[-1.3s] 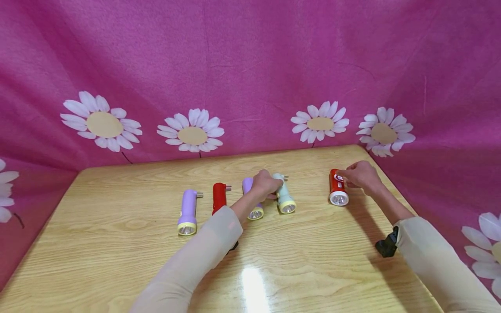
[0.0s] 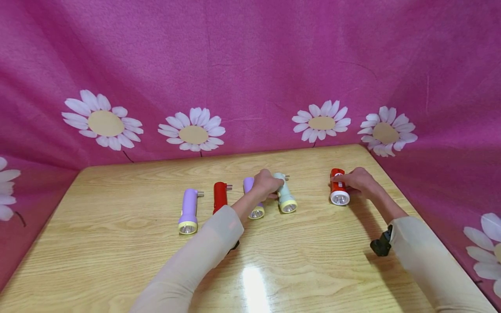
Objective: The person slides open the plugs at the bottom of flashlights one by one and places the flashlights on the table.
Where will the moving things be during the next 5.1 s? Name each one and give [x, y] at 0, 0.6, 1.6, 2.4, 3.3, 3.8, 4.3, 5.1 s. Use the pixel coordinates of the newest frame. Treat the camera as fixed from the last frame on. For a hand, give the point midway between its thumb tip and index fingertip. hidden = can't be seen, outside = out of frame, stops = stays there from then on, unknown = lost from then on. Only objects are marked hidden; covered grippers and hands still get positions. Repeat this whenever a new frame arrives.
red flashlight with white rim and logo: [338, 187] [337, 186] [338, 185] [334, 182] [328, 178] [325, 179] [321, 181] [317, 181]
left hand: [280, 182] [280, 182] [279, 180] [282, 168] [295, 163] [306, 163] [313, 165] [314, 164]
right hand: [337, 180] [337, 180] [335, 177] [332, 173] [326, 169] [323, 168] [321, 169] [317, 170]

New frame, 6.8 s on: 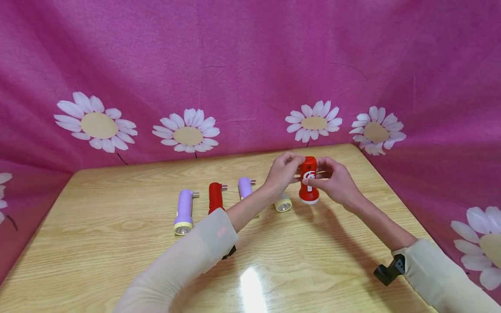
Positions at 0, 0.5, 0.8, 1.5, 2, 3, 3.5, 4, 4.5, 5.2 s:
left hand: [305, 159] [305, 160] [306, 162] [308, 164] [309, 167] [311, 172] [310, 173] [311, 173] [310, 175] [308, 177]

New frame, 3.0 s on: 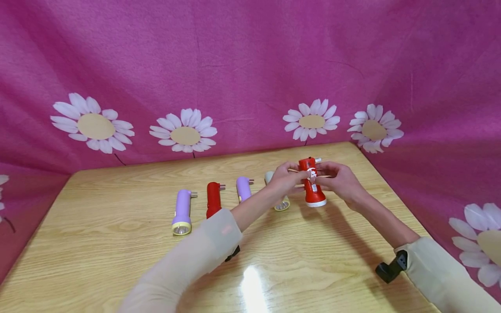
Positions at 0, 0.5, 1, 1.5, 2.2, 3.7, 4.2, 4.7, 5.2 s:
left hand: [308, 171] [308, 172] [309, 172] [308, 174] [306, 175] [311, 183] stops

